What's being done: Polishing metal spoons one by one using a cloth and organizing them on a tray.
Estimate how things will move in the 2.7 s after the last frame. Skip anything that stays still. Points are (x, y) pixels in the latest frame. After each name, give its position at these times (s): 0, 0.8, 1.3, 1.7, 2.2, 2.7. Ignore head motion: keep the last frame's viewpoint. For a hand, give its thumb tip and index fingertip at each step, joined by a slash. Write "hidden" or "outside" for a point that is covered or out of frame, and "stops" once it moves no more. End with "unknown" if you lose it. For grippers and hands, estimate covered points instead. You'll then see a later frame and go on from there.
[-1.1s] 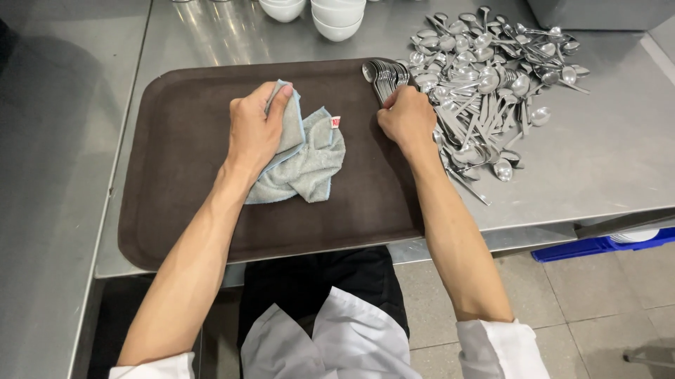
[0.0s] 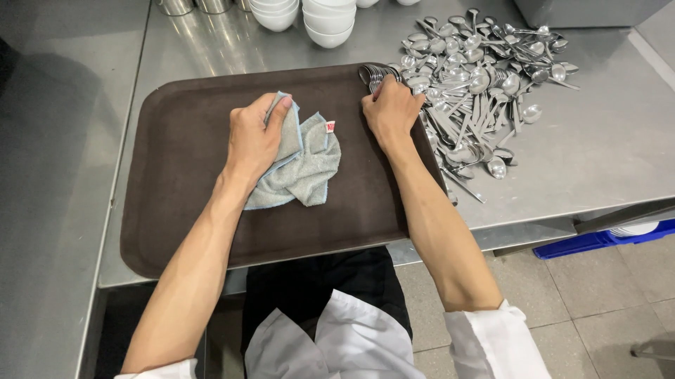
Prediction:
small bunch of metal spoons: hidden hidden hidden hidden (380, 72) (336, 96)
left hand: (282, 102)/(289, 106) (289, 103)/(288, 114) (287, 104)/(291, 106) (290, 103)/(294, 108) (281, 95)/(291, 93) (300, 103)/(310, 102)
right hand: (376, 100)/(377, 99) (434, 115)/(444, 100) (442, 105)/(432, 86) (444, 69)/(451, 52) (415, 55)/(421, 58) (359, 76)/(370, 80)

